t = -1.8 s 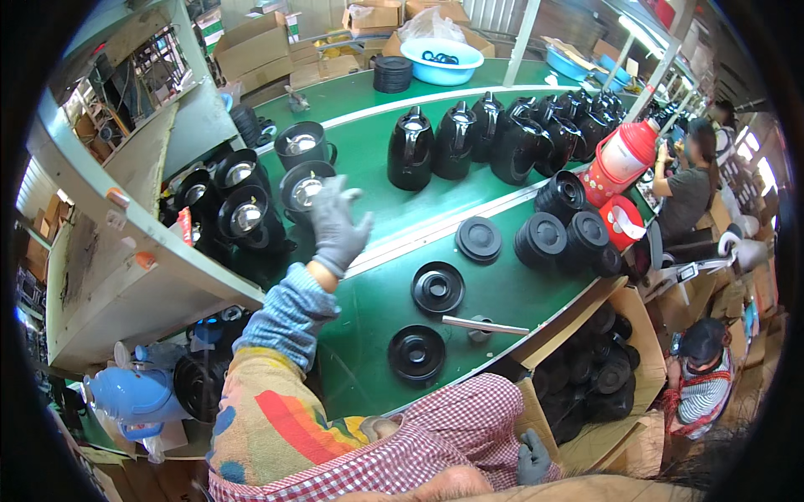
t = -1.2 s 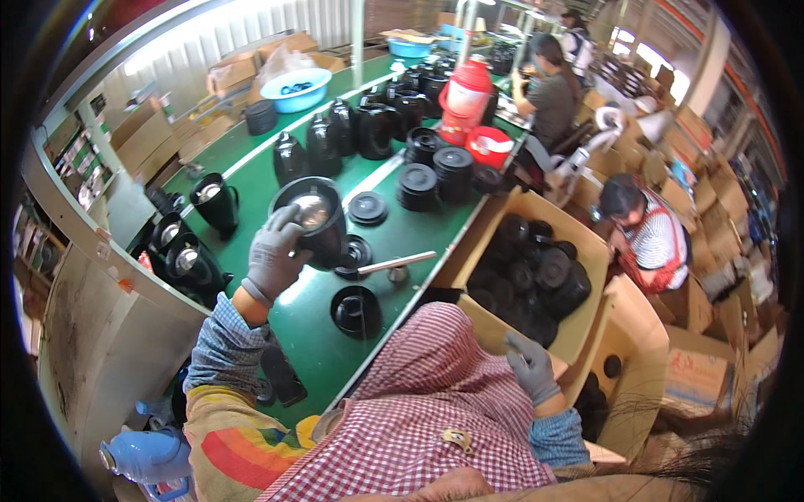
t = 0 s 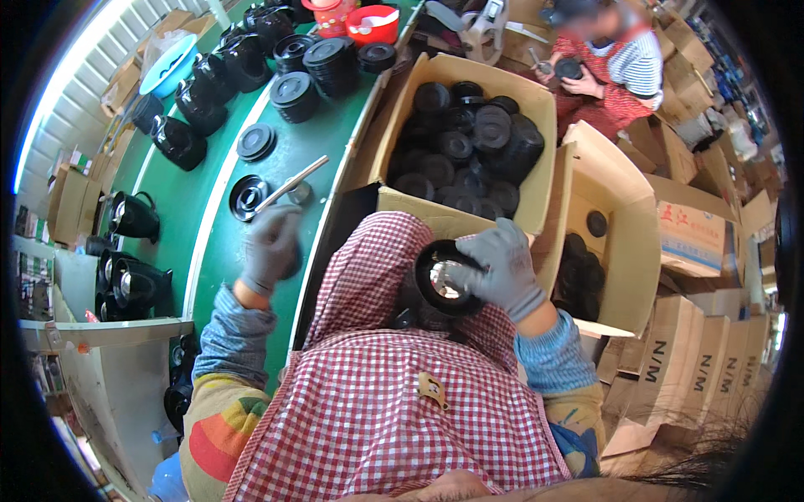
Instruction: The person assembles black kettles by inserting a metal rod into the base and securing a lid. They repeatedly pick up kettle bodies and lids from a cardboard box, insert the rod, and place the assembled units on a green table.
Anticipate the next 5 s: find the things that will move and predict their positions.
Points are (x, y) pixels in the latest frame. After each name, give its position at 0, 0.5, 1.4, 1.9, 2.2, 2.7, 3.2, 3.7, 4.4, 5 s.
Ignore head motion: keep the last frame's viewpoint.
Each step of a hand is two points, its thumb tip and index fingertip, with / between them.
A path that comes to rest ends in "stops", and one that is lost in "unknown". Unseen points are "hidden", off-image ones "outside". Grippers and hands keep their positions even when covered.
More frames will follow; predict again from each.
black kettle body: (442, 284) (441, 283) (431, 302) (430, 306) (436, 309) (457, 306) (439, 302) (440, 302) (437, 304) (404, 308)
round black lid: (288, 259) (270, 261) (452, 284) (449, 293) (450, 291) (458, 288) (440, 278) (441, 274) (444, 283) (438, 294)
left hand: (298, 221)/(297, 212) (249, 256)/(245, 254) (446, 245)/(464, 257) (444, 259)/(460, 264) (442, 268)/(459, 263) (456, 319)/(481, 245) (435, 246)/(455, 241) (431, 261)/(446, 238) (458, 264)/(470, 258) (474, 262)/(470, 261)
right hand: (452, 272)/(466, 247) (448, 299)/(444, 259) (482, 283)/(468, 277) (473, 283)/(469, 285) (475, 280)/(464, 273) (484, 276)/(475, 242) (476, 274)/(475, 236) (468, 262)/(461, 237) (465, 306)/(454, 243) (411, 334)/(387, 292)

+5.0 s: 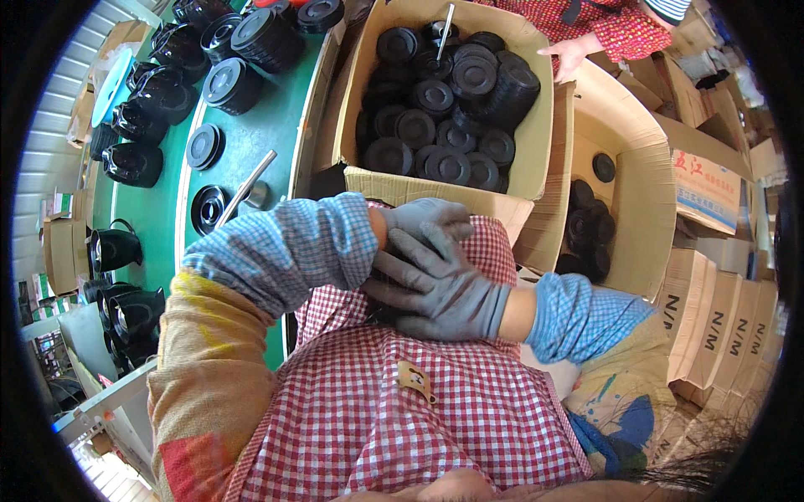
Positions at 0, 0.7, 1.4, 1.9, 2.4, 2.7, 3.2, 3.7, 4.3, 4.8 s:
black kettle body: (387, 307) (414, 314) (416, 314) (409, 323) (402, 316) (403, 316) (382, 312) (395, 317) (410, 322) (226, 249)
round black lid: (428, 274) (422, 287) (426, 287) (415, 305) (406, 299) (409, 290) hidden hidden (432, 309) hidden
left hand: (462, 235)/(459, 231) (465, 235)/(469, 223) (458, 260)/(474, 249) (459, 267)/(478, 252) (450, 266)/(457, 256) (456, 257)/(475, 249) (464, 261)/(468, 254) (461, 265)/(458, 256) (334, 262)/(353, 254) (202, 294)/(206, 265)
right hand: (399, 333)/(365, 293) (440, 316)/(403, 263) (444, 315)/(412, 270) (418, 326)/(387, 300) (413, 334)/(375, 303) (429, 323)/(397, 280) (411, 335)/(374, 303) (396, 338)/(362, 303) (444, 296)/(434, 252) (409, 253)/(405, 210)

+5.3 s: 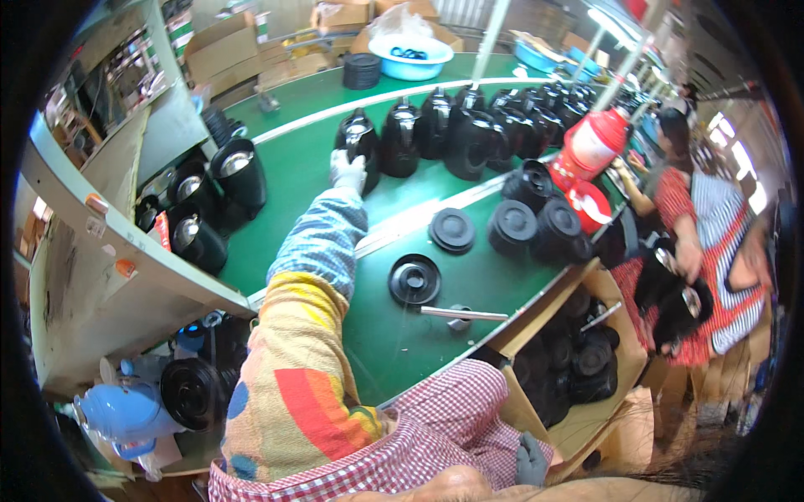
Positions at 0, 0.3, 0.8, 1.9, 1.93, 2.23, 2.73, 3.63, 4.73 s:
black kettle body: (240, 178) (233, 170) (298, 155) (504, 469) (507, 469) (514, 469) (494, 464) (517, 464) (504, 481)
round black lid: (415, 279) (415, 279) (415, 279) (415, 279) (415, 279) (415, 279) (415, 279) (367, 247) (525, 477)
left hand: (364, 158)/(350, 155) (292, 155)/(266, 140) (296, 166)/(297, 137) (476, 462)/(487, 462) (478, 458)/(489, 459) (501, 440)/(515, 447) (507, 432)/(510, 433) (348, 224)/(342, 221) (543, 459)/(538, 465)
right hand: (519, 450)/(525, 436) (514, 448)/(520, 437) (523, 443)/(528, 428) (533, 478)/(541, 457) (534, 482)/(542, 460) (548, 469)/(548, 441) (522, 488)/(538, 475) (547, 462)/(555, 447) (534, 485)/(528, 479)

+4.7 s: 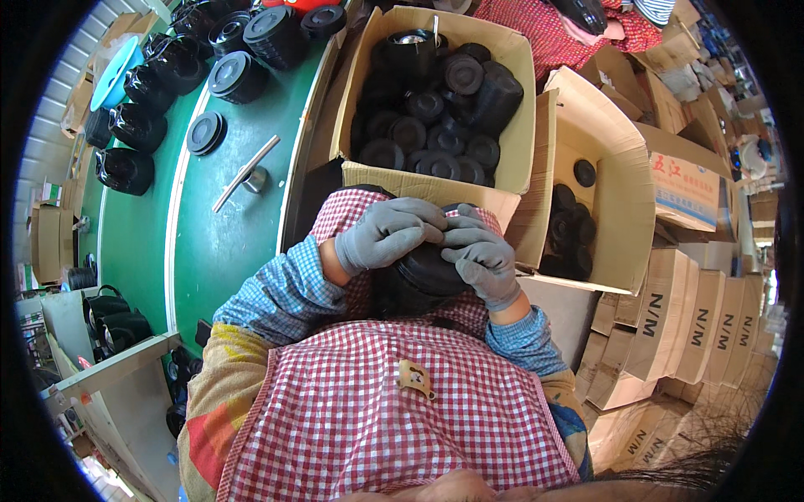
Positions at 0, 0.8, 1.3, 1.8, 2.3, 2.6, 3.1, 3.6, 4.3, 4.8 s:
black kettle body: (404, 291) (415, 294) (424, 265) (424, 265) (410, 290) (404, 291) (407, 294) (419, 291) (422, 273) (427, 282)
round black lid: (430, 266) (434, 268) (451, 204) (457, 208) (437, 262) (432, 265) (429, 268) (437, 257) (429, 243) (434, 251)
left hand: (419, 231)/(437, 239) (422, 262)/(431, 252) (435, 169)/(442, 184) (423, 173)/(449, 180) (419, 230)/(437, 237) (417, 234)/(434, 239) (418, 249)/(432, 246) (441, 277)/(453, 206) (406, 201)/(424, 194) (415, 247)/(428, 222)
right hand: (457, 267)/(446, 263) (455, 256)/(442, 249) (492, 196)/(473, 177) (493, 202)/(466, 195) (459, 268)/(446, 252) (452, 276)/(442, 254) (449, 262)/(437, 250) (462, 241)/(442, 209) (463, 243)/(461, 205) (456, 248)/(444, 213)

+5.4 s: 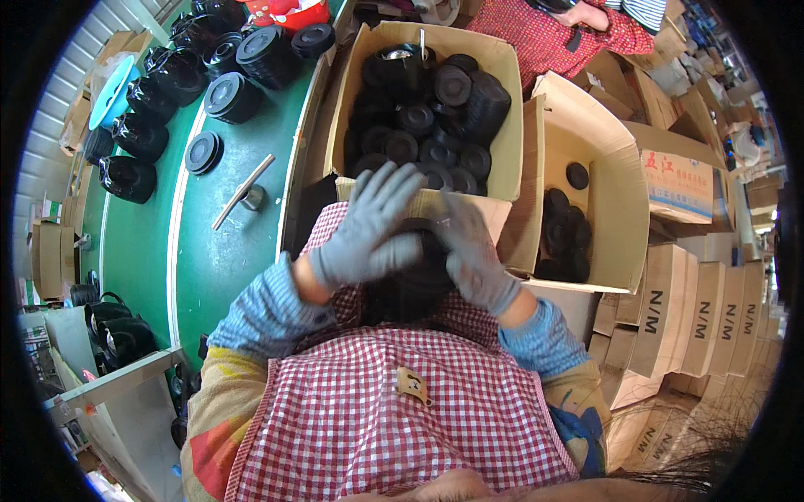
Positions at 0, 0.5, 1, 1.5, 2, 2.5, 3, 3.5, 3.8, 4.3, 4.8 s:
black kettle body: (410, 291) (416, 290) (408, 286) (374, 290) (369, 287) (412, 277) stops
round black lid: (418, 260) (423, 257) (419, 255) (418, 255) (417, 255) (416, 255) (416, 255) (424, 272) (417, 254) (405, 243) (394, 232)
metal T-handle wrench: (247, 193) (247, 193) (247, 193) (247, 193) (247, 193) (264, 171) (429, 227) (430, 239) (425, 230) (427, 205) (411, 213)
left hand: (421, 252)/(419, 178) (418, 265)/(413, 190) (418, 230)/(416, 216) (451, 224)/(447, 221) (462, 224)/(453, 214) (251, 189)/(246, 190) (410, 232)/(398, 220) (421, 238)/(405, 238) (406, 215)/(396, 214) (455, 299)/(482, 270) (491, 275)/(490, 260)
right hand: (437, 279)/(433, 207) (430, 283)/(426, 226) (428, 279)/(429, 208) (373, 310)/(347, 260) (378, 306)/(354, 269) (431, 207)/(425, 158) (446, 236)/(431, 207) (452, 246)/(421, 227) (462, 243)/(421, 195) (513, 166)/(416, 171) (398, 169)/(378, 205)

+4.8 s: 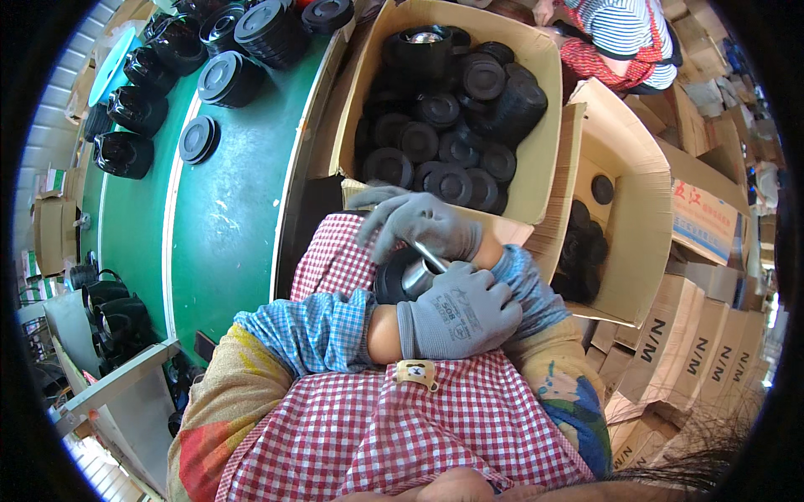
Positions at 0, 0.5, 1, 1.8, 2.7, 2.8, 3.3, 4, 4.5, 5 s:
black kettle body: (397, 281) (397, 281) (409, 296) (136, 195) (140, 135) stops
black kettle body: hidden hidden hidden (120, 320) (120, 320) (120, 320) (114, 301) (404, 309) (414, 305) (406, 276)
round black lid: (402, 275) (429, 270) (415, 267) hidden hidden hidden hidden hidden hidden hidden
metal T-handle wrench: (423, 260) (449, 276) (506, 174) (244, 189) (236, 198) stops
left hand: (501, 329)/(504, 315) (411, 358)/(394, 346) (354, 339)/(380, 338) (134, 228)/(135, 223) (141, 161)/(126, 169) (121, 212)/(99, 224) (118, 291)/(104, 296) (413, 357)/(414, 327) (401, 290)/(399, 275) (354, 208)/(362, 204)
right hand: (414, 215)/(387, 244) (456, 266)/(468, 263) (517, 190)/(506, 192) (269, 187)/(276, 182) (417, 198)/(415, 192) (420, 193)/(417, 189) (422, 205)/(414, 199) (435, 274)/(424, 248) (469, 186)/(472, 164) (438, 198)/(436, 169)

